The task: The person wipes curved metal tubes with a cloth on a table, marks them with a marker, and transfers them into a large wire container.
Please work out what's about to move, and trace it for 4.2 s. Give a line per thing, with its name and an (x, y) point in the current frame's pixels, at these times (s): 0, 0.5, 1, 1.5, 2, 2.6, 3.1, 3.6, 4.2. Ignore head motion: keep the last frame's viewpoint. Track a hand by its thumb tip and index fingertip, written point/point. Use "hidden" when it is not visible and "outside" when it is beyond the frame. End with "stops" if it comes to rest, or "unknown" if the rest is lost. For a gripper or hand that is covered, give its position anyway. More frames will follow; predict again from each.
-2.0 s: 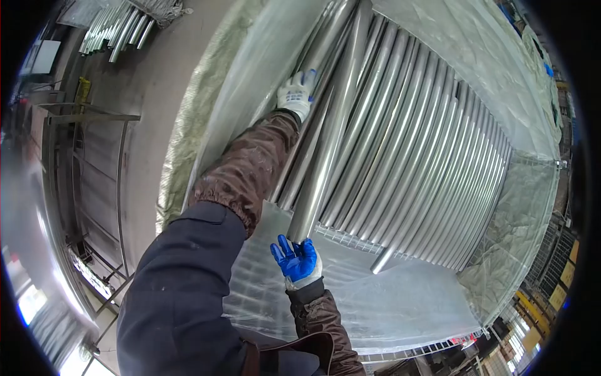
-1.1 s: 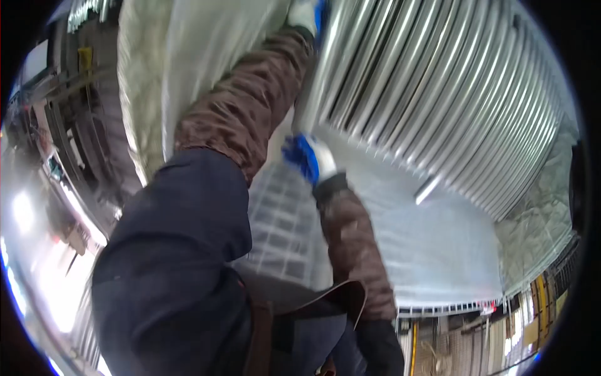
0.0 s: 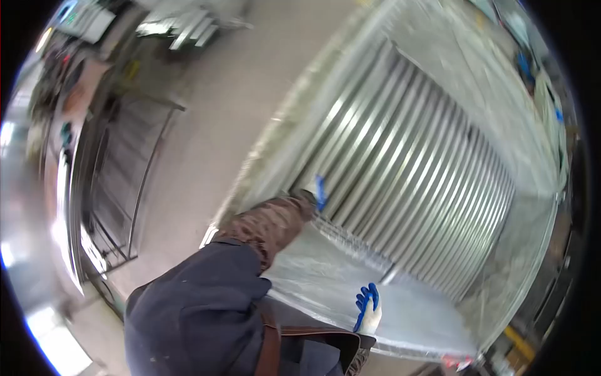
shiny metal tube: hidden (57, 209) (57, 209) (57, 209) (57, 209) (63, 203) (62, 196) (60, 208) (52, 227)
shiny metal tube: hidden (61, 213) (61, 213) (61, 213) (61, 213) (67, 208) (67, 201) (65, 214) (56, 229)
teal cloth: (66, 134) (66, 134) (66, 134) (66, 134) (74, 128) (61, 161) (59, 209) (58, 178) (59, 250)
left hand: (328, 169)/(328, 176) (242, 371)/(274, 360) (96, 279)/(98, 265) (76, 267)/(79, 258) (59, 243)/(64, 239) (63, 218)/(58, 216) (63, 216)/(59, 214) (60, 226)/(58, 225) (58, 256)/(57, 256)
right hand: (370, 296)/(372, 285) (389, 282)/(394, 267) (99, 241)/(100, 224) (56, 206)/(57, 194) (69, 131)/(67, 124) (59, 163)/(55, 159) (59, 215)/(56, 212) (61, 184)/(55, 179) (63, 255)/(59, 255)

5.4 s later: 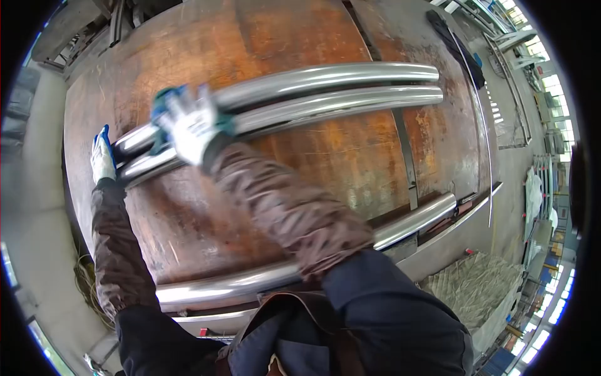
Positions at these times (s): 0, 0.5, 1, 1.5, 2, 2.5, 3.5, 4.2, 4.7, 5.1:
shiny metal tube: (274, 86) (284, 87) (277, 95) (267, 93) (266, 94) (294, 173) (297, 169) stops
shiny metal tube: (280, 114) (286, 116) (280, 124) (271, 122) (270, 123) (300, 203) (300, 197) stops
teal cloth: (180, 115) (443, 88) (456, 107) stops
black marker: (466, 197) (466, 197) (466, 197) (466, 197) (466, 197) (466, 197) (462, 201) (437, 263) (396, 287) (375, 297)
left hand: (127, 141)/(121, 124) (168, 141)/(154, 121) (170, 145)/(156, 124) (173, 145)/(156, 125) (171, 132)/(157, 118) (203, 212)/(188, 198) (322, 289)/(306, 272) (422, 274)/(435, 253) (373, 302)/(370, 284) (350, 314)/(347, 295)
right hand: (172, 131)/(162, 113) (449, 88)/(451, 72) (441, 92)/(446, 89) (304, 138)/(293, 109) (365, 74)/(367, 59) (390, 156)/(392, 146) (466, 205)/(465, 194) (436, 261)/(430, 250) (394, 282)/(376, 276) (378, 282)/(361, 283)

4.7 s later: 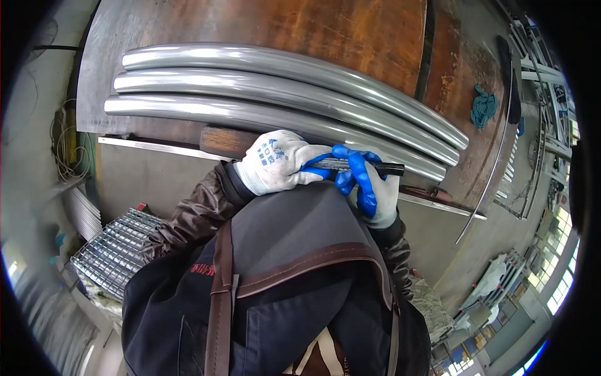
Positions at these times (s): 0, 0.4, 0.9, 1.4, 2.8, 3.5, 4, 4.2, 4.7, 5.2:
black marker: (359, 166) (327, 160) (289, 111) (325, 129) (418, 198) (421, 230) (409, 232) (414, 233) (419, 215) (409, 186)
left hand: (321, 179)/(329, 151) (288, 177)/(296, 151) (269, 138)/(273, 129) (293, 158)/(289, 158) (259, 124)/(269, 100) (367, 190)/(382, 167) (371, 209)/(388, 191) (379, 212)/(394, 196) (387, 195)/(395, 178) (373, 153)/(388, 153)
right hand: (358, 158)/(340, 146) (340, 147)/(319, 141) (330, 135)/(338, 110) (321, 151)/(316, 120) (426, 187)/(420, 173) (425, 228)/(423, 211) (417, 238)/(412, 219) (417, 238)/(417, 221) (428, 215)/(422, 197) (426, 190)/(418, 170)

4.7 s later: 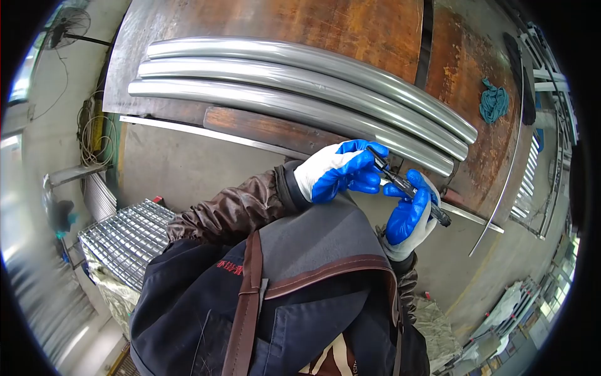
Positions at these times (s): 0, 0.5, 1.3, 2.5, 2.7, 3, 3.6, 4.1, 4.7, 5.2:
shiny metal tube: (313, 81) (313, 81) (313, 81) (313, 81) (312, 95) (323, 121) (383, 174) (503, 136) (516, 164) (473, 158)
black marker: (413, 193) (402, 163) (448, 196) (469, 165) stops
left hand: (369, 159)/(383, 150) (355, 119)/(375, 125) (433, 186)/(451, 171) (444, 147)/(439, 123) (373, 119)/(370, 109) (270, 97)/(315, 91) (453, 227)/(470, 195) (518, 292)/(530, 282) (526, 234)/(527, 225) (513, 202)/(509, 195)
right hand: (423, 192)/(416, 173) (420, 162)/(410, 143) (456, 192)/(458, 177) (474, 176)/(478, 161) (478, 148)/(482, 134) (498, 180)/(500, 165) (465, 304)/(474, 299) (455, 306)/(461, 304) (462, 313)/(461, 312) (544, 233)/(545, 230)

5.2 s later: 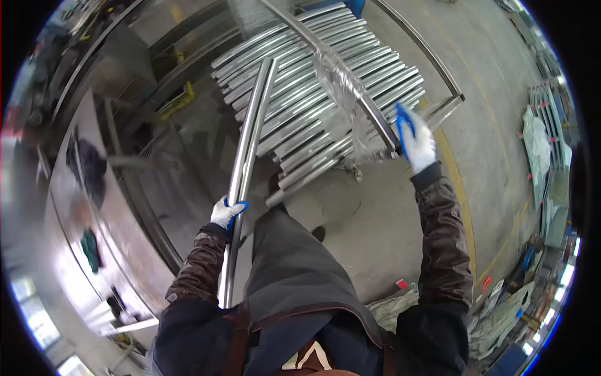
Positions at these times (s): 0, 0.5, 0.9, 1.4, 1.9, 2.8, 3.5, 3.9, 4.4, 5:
shiny metal tube: (94, 306) (94, 306) (94, 306) (94, 306) (94, 306) (94, 306) (94, 306) (97, 307) (94, 313) (91, 294)
shiny metal tube: (242, 169) (269, 126) (306, 91) hidden hidden hidden hidden hidden hidden hidden
shiny metal tube: (104, 320) (104, 320) (104, 320) (104, 320) (104, 320) (104, 320) (104, 320) (104, 320) (99, 325) (93, 308)
left hand: (243, 207)/(238, 200) (287, 98)/(275, 95) (325, 70)/(310, 65) (338, 133)/(334, 118) (266, 207)/(256, 201) (241, 312)/(237, 308) (254, 355)/(260, 352) (222, 366)/(226, 363) (179, 357)/(182, 356) (88, 310)/(82, 307)
right hand: (401, 125)/(401, 111) (378, 118)/(387, 113) (377, 108)/(385, 115) (377, 114)/(381, 114) (381, 115)/(382, 112) (378, 103)/(368, 108) (158, 307)/(150, 296) (104, 305)/(98, 294) (107, 306)/(99, 300) (94, 288)/(87, 281)

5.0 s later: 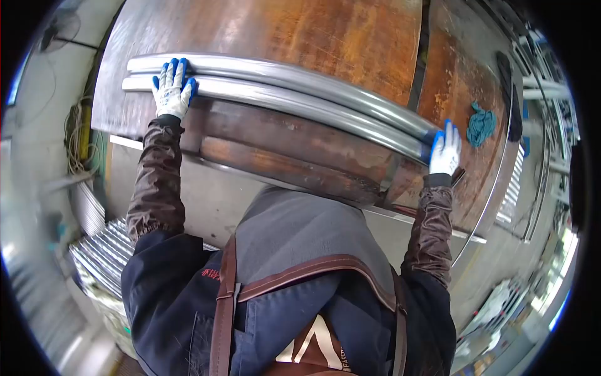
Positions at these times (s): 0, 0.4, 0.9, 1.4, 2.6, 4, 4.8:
shiny metal tube: (299, 77) (294, 59) (293, 57) (309, 76) (310, 77) (295, 39) (307, 58)
shiny metal tube: (286, 101) (284, 81) (284, 78) (301, 99) (302, 103) (283, 60) (295, 83)
left hand: (193, 80)/(184, 59) (230, 55)/(218, 32) (226, 53)/(220, 31) (218, 59)/(214, 35) (219, 56)/(214, 33) (228, 25)/(226, 6) (190, 30)/(189, 13)
right hand: (442, 133)/(452, 120) (438, 113)/(446, 102) (430, 107)/(436, 93) (322, 90)/(332, 64) (289, 90)/(292, 64) (293, 72)/(288, 46) (477, 111)/(489, 116)

